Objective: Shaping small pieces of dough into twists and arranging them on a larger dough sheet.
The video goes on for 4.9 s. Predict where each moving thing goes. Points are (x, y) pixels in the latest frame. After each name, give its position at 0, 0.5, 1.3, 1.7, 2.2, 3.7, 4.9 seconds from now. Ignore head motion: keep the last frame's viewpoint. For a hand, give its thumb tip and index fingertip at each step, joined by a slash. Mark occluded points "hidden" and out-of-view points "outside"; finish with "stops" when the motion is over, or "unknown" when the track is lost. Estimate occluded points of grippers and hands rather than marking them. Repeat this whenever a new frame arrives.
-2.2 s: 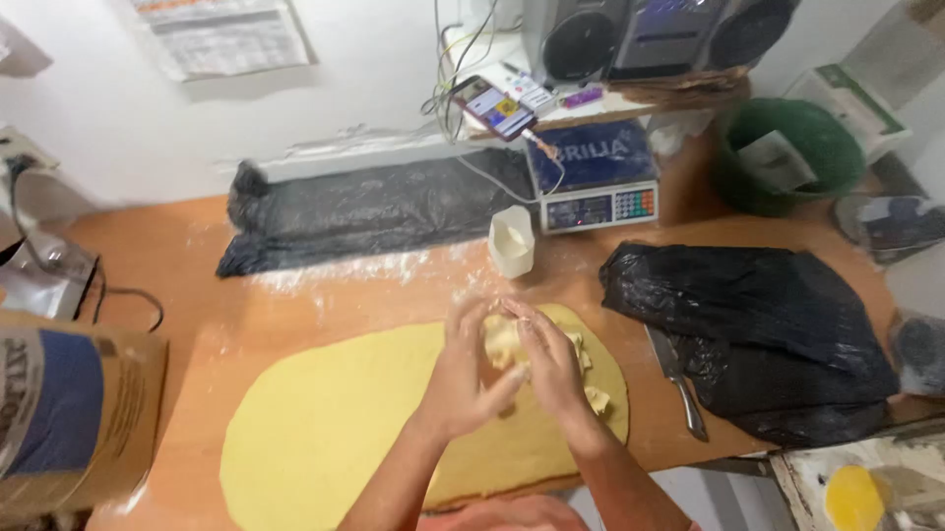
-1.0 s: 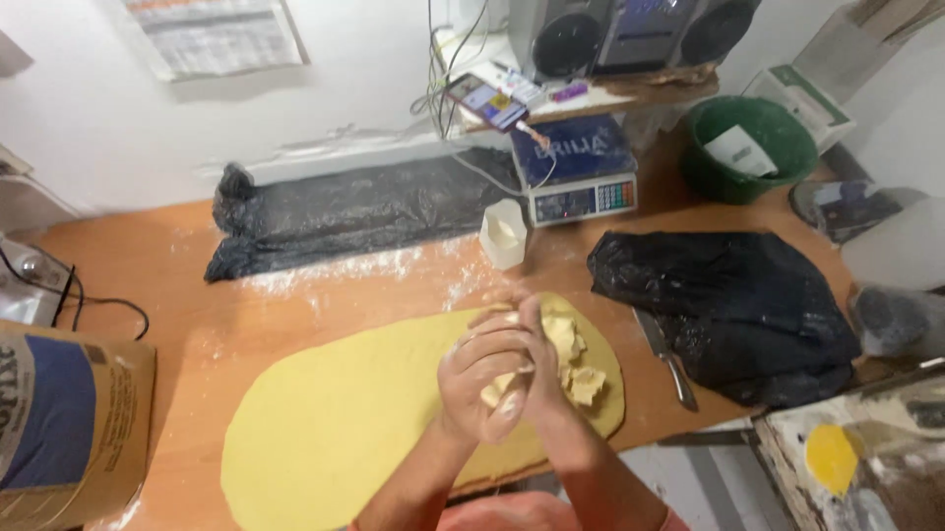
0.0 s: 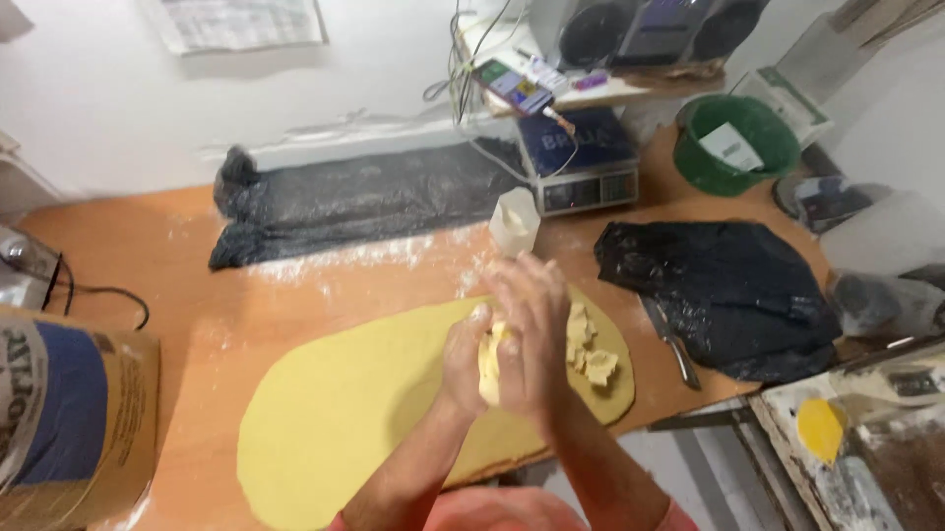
pale yellow dough lump: (492, 361) (556, 309) (562, 307) (577, 342) (542, 336) (566, 356) (504, 336)
left hand: (507, 340)/(512, 327) (558, 293)/(542, 249) (583, 265)/(556, 221) (592, 290)/(621, 286) (548, 323)/(527, 277) (572, 317)/(599, 303) (468, 312)/(490, 299)
right hand: (507, 329)/(490, 277) (584, 270)/(553, 294) (630, 289)/(595, 286) (645, 279)/(643, 238) (586, 298)/(544, 315) (631, 369)/(633, 272) (559, 361)/(530, 327)

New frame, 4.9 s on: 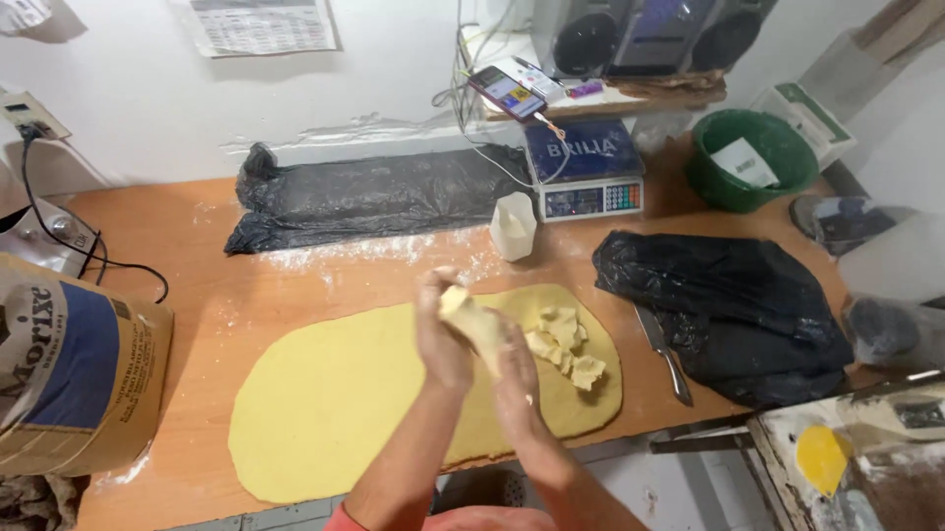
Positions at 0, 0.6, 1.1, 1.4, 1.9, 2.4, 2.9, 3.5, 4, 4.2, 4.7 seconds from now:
pale yellow dough lump: (475, 324) (445, 356) (427, 333) (483, 370) (538, 350) (466, 342) (437, 352) stops
small pale yellow dough lump: (588, 372) (588, 372) (588, 372) (588, 372) (588, 372) (588, 372) (588, 372) (587, 368) (529, 366) (527, 356) (534, 310)
left hand: (424, 289)/(449, 280) (388, 291)/(394, 301) (377, 310)/(400, 305) (440, 345)/(463, 319) (524, 286)/(557, 282) (471, 294)/(456, 303) (477, 329)/(470, 322) (482, 338)/(493, 352) (529, 342)/(537, 335) (549, 333)/(547, 329) (582, 293)/(563, 275)
right hand: (511, 343)/(492, 313) (420, 369)/(450, 300) (408, 381)/(432, 336) (525, 295)/(490, 320) (579, 308)/(582, 249) (510, 346)/(515, 320) (541, 339)/(541, 310) (558, 352)/(599, 328) (541, 374)/(545, 345) (550, 378)/(549, 343) (579, 325)/(557, 316)

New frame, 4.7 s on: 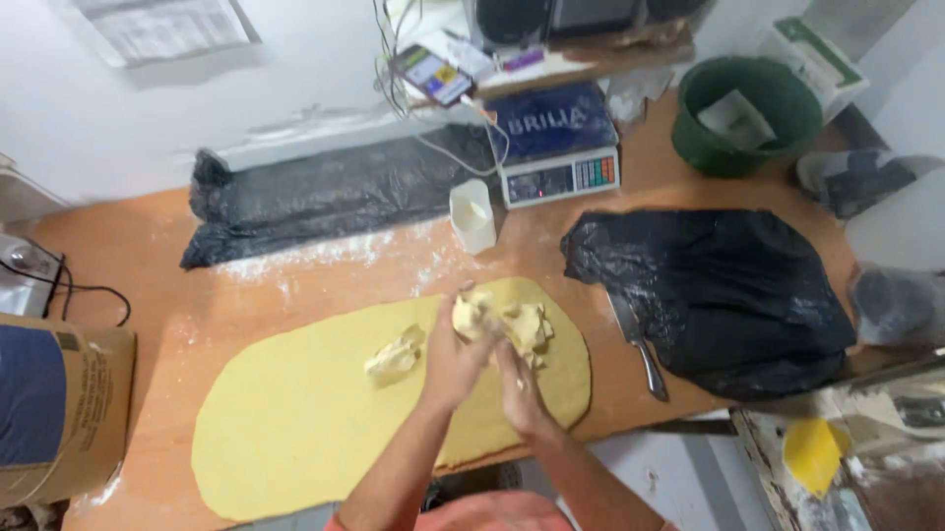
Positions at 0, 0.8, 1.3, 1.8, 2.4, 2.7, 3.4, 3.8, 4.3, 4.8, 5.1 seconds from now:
small pale yellow dough lump: (472, 317) (473, 353) (419, 349) (402, 358) (419, 372) (424, 401) (469, 342) (454, 328) (406, 339) (410, 351) (412, 360)
left hand: (489, 314)/(469, 292) (425, 318)/(443, 304) (386, 323)/(405, 331) (348, 384)/(351, 359) (336, 339)/(372, 300) (420, 359)/(418, 386) (475, 326)/(472, 311) (415, 299)/(435, 292) (375, 331)/(380, 331) (258, 499)/(236, 431) (260, 452)/(242, 432)
right hand: (502, 341)/(485, 327) (499, 345)/(501, 318) (363, 340)/(372, 284) (351, 322)/(361, 276) (319, 378)/(341, 299) (320, 418)/(332, 340) (511, 318)/(484, 306) (467, 364)/(454, 312) (304, 361)/(331, 299) (396, 357)/(345, 341) (382, 380)/(344, 379)

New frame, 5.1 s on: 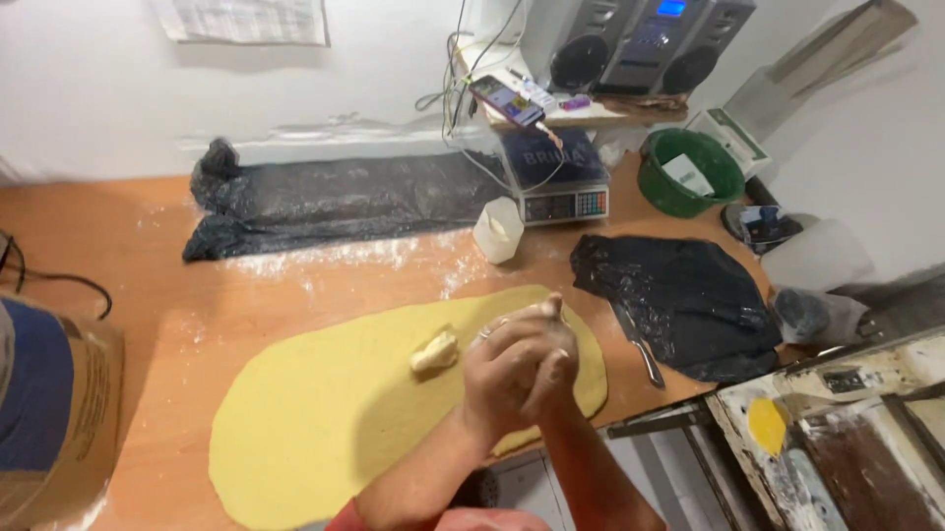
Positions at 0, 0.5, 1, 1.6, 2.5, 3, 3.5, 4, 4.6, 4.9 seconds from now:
small pale yellow dough lump: (566, 320) (602, 331) (636, 336) (633, 332) (494, 327) (506, 355) (505, 359) (493, 339) (503, 318) (503, 318)
ragged pale yellow dough lump: (558, 311) (558, 311) (558, 311) (558, 311) (558, 311) (558, 311) (558, 311) (556, 297) (571, 295) (613, 291)
left hand: (557, 350)/(550, 331) (593, 306)/(590, 246) (601, 288)/(607, 311) (625, 296)/(647, 280) (453, 292)/(468, 308) (526, 355)/(511, 280) (540, 368)/(516, 320) (511, 326)/(485, 324) (539, 313)/(536, 311) (579, 277)/(559, 257)
right hand: (558, 323)/(532, 320) (660, 340)/(636, 263) (691, 339)/(690, 294) (676, 297)/(653, 300) (549, 302)/(531, 321) (519, 336)/(513, 298) (569, 308)/(513, 292) (536, 328)/(555, 292) (574, 303)/(590, 269) (657, 265)/(595, 271)

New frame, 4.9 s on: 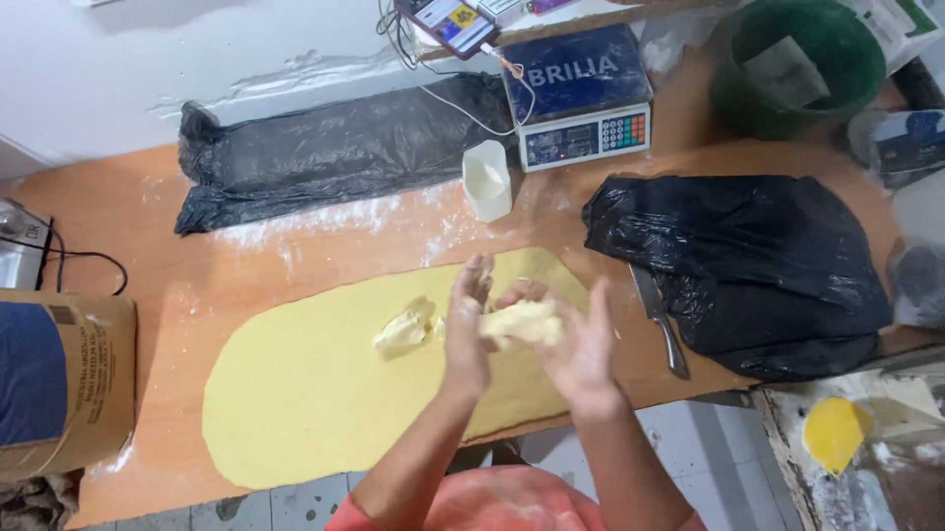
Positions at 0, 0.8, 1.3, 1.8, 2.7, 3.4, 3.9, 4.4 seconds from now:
ragged pale yellow dough lump: (520, 323) (253, 428) (338, 383) (373, 400) (515, 417) (363, 417) (296, 458) (333, 418)
left hand: (475, 303)/(475, 263) (268, 486)/(262, 431) (296, 454)/(219, 388) (393, 381)/(373, 380) (459, 345)/(479, 333) (320, 396)/(344, 358) (317, 421)/(367, 384) (264, 394)/(297, 382)
right hand: (596, 284)/(516, 285) (302, 435)/(284, 348) (437, 355)/(403, 342) (463, 354)/(414, 335) (526, 481)/(507, 324) (369, 442)/(368, 398) outside/(245, 445) (391, 418)/(380, 384)

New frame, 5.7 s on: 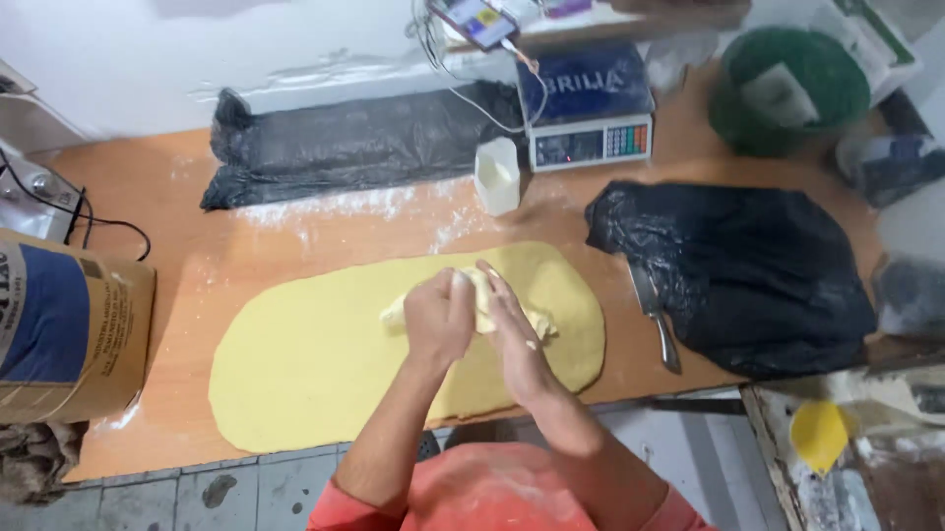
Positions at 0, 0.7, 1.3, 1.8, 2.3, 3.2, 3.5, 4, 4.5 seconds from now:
ragged pale yellow dough lump: (475, 299) (374, 308) (395, 352) (425, 355) (494, 286) (512, 311) (481, 317) (381, 340) (333, 343)
left hand: (463, 271)/(464, 291) (314, 249)/(330, 278) (358, 288)/(413, 275) (430, 301)/(450, 314) (483, 274)/(469, 226) (493, 263)/(514, 258) (451, 257)/(462, 284) (334, 301)/(347, 238) (372, 308)/(373, 301)
right hand: (508, 285)/(483, 264) (411, 290)/(406, 283) (456, 280)/(438, 318) (425, 295)/(446, 256) (578, 253)/(527, 267) (526, 263)/(512, 268) (490, 276)/(490, 245) (420, 281)/(408, 313) (253, 348)/(288, 285)

